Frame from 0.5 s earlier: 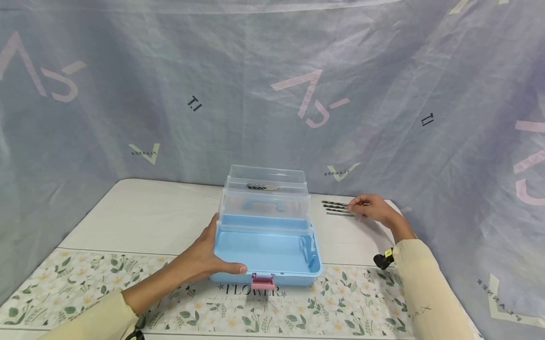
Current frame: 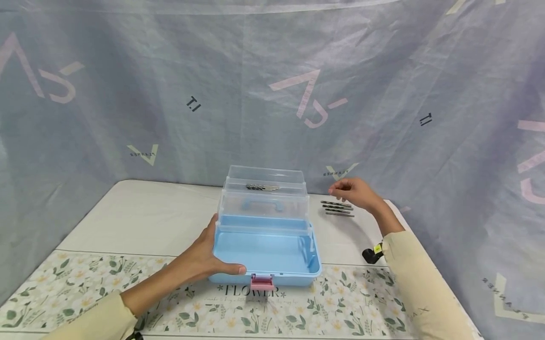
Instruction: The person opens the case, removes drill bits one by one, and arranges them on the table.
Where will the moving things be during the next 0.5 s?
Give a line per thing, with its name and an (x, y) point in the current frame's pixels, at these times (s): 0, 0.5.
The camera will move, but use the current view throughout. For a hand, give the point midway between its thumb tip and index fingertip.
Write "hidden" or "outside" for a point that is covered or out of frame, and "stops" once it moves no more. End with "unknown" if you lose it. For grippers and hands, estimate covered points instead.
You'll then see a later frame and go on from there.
right hand: (331, 192) (306, 183)

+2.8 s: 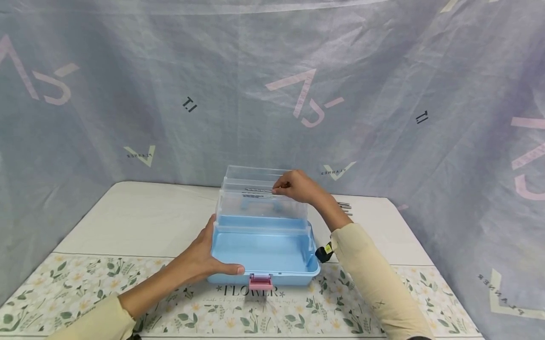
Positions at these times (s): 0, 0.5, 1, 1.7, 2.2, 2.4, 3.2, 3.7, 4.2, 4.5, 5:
silver drill bit: (261, 191) (258, 186) (266, 182) (289, 182) (316, 188) (324, 193) (338, 215) stops
right hand: (273, 193) (273, 190) (283, 185) (312, 188) (338, 194) (348, 197) (355, 218) (353, 219) (352, 218) (353, 218) (355, 214)

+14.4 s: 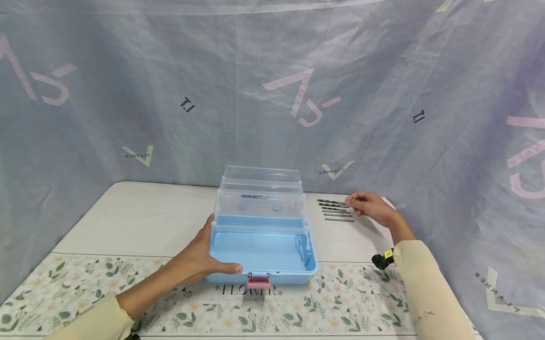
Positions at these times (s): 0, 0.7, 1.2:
right hand: (348, 203) (315, 184) (296, 177)

